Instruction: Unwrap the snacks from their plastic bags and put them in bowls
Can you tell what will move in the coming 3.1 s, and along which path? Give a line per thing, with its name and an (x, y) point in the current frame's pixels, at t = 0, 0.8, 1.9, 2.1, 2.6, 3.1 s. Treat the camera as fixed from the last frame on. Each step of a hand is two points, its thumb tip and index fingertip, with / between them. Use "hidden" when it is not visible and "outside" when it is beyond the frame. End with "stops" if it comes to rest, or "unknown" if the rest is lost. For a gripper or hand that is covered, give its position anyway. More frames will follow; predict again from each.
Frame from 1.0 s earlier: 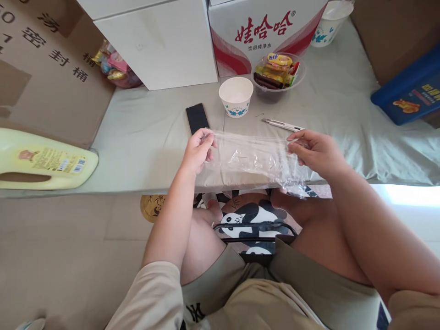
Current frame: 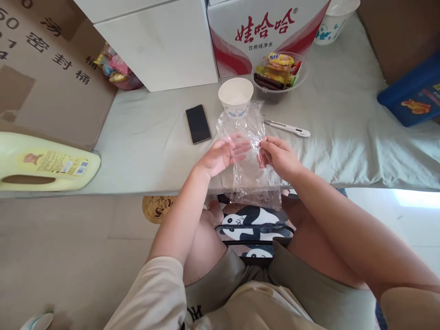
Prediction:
clear plastic bag: (247, 156) (247, 161) (259, 138) (262, 122) (229, 80) (248, 91)
right hand: (256, 139)/(260, 150) (262, 135)/(264, 143) (269, 139)/(273, 130) (268, 131)/(268, 133) (275, 112)/(267, 115) (271, 119)/(264, 120)

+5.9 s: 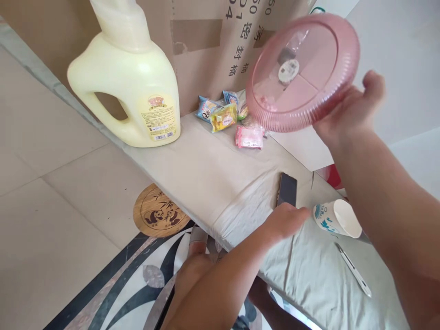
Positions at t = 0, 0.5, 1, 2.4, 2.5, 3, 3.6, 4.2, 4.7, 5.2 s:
white paper cup with blue pattern: (338, 219) (338, 219) (338, 219) (338, 219) (338, 219) (338, 219) (338, 219) (338, 219) (347, 213) (384, 245)
clear bowl of snacks: (376, 221) (376, 221) (376, 221) (434, 253) (429, 250) (421, 211) (424, 211) stops
pink translucent bowl: (302, 72) (242, 181) (228, 152) (228, 152) (228, 152) (228, 152) (228, 152) (236, 159) (272, 157) (350, 205)
right hand: (347, 68)/(337, 93) (247, 214)/(253, 220) (275, 200)/(267, 191) (395, 264)/(392, 254) (393, 256)/(390, 247) (379, 215)/(376, 218) (369, 268)/(361, 252) (345, 276)/(338, 261) (335, 240)/(325, 229) (376, 257)/(363, 245)

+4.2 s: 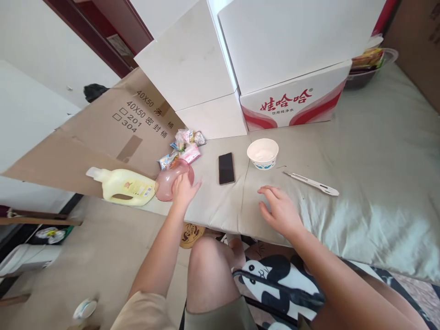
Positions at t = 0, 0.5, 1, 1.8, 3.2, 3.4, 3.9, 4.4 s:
white paper cup with blue pattern: (263, 153) (263, 150) (321, 145) stops
pink translucent bowl: (173, 180) (185, 164) (261, 143) (270, 139) stops
pink snack packets: (190, 154) (190, 154) (190, 154) (193, 152) (268, 178) (261, 179) (260, 177) (261, 190)
clear plastic bag: (190, 154) (190, 154) (190, 154) (193, 152) (268, 181) (261, 182) (259, 175) (263, 190)
left hand: (200, 181)/(193, 174) (193, 187)/(194, 179) (255, 166)/(258, 164) (195, 162)/(193, 152) (249, 180)/(244, 167) (244, 175)/(247, 169) (261, 194)/(258, 181) (259, 200)/(255, 177)
right hand: (262, 200)/(257, 193) (261, 178)/(253, 175) (312, 164)/(302, 161) (264, 182)/(256, 179) (270, 178)/(273, 172) (262, 180)/(269, 175) (261, 180)/(268, 177) (268, 188)/(265, 183)

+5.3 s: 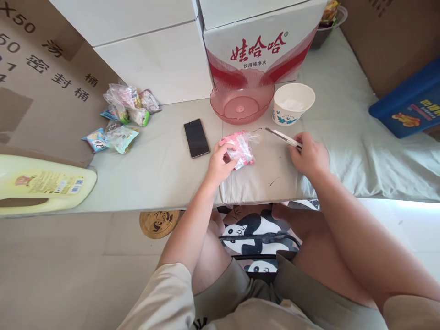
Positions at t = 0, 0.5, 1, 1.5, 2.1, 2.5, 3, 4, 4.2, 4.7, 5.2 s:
pink snack packets: (237, 150) (235, 144) (242, 152) (250, 161) (252, 159) (251, 161) (250, 164) (242, 87) (242, 98) stops
clear plastic bag: (241, 148) (241, 144) (245, 152) (249, 160) (250, 165) (247, 180) (243, 188) (243, 176) (240, 174) (235, 180) (234, 178)
white utility knife: (285, 138) (248, 149) (271, 149) (281, 145) stops
right hand: (288, 147)/(288, 141) (254, 160)/(249, 160) (276, 157)/(272, 153) (276, 160)/(267, 155) (271, 164)/(266, 163) (265, 179)/(261, 185) (255, 178)/(248, 153) (240, 90)/(239, 80) (234, 75)/(233, 67) (250, 177)/(241, 171) (262, 178)/(252, 171)

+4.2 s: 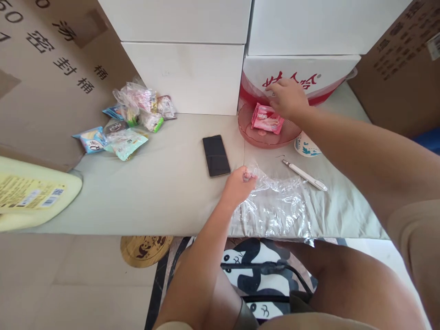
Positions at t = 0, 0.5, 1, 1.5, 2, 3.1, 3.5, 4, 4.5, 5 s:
clear plastic bag: (274, 204) (265, 209) (260, 205) (272, 204) (272, 209) (270, 210) (273, 210) (274, 214) (275, 211) (292, 211)
right hand: (271, 101)/(268, 93) (283, 208)/(272, 199) (292, 209)/(279, 200) (289, 216)/(281, 190) (303, 206)/(300, 206) (312, 237)/(295, 211) (305, 238)/(290, 220) (310, 258)/(294, 248) (293, 203)/(291, 195) (310, 193)/(314, 195)

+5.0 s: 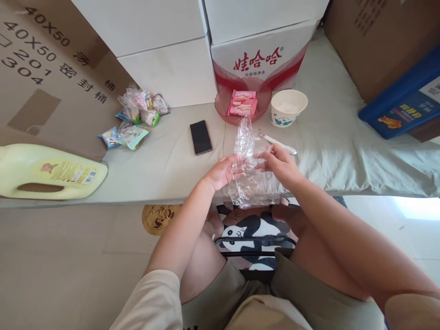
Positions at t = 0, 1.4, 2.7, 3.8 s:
clear plastic bag: (250, 170) (250, 155) (271, 142) (307, 101)
left hand: (240, 151)/(244, 156) (242, 153)/(238, 150) (280, 150)/(272, 147) (296, 94)/(302, 88)
right hand: (259, 151)/(268, 155) (263, 156)/(265, 155) (277, 148)/(277, 150) (260, 155)/(249, 158)

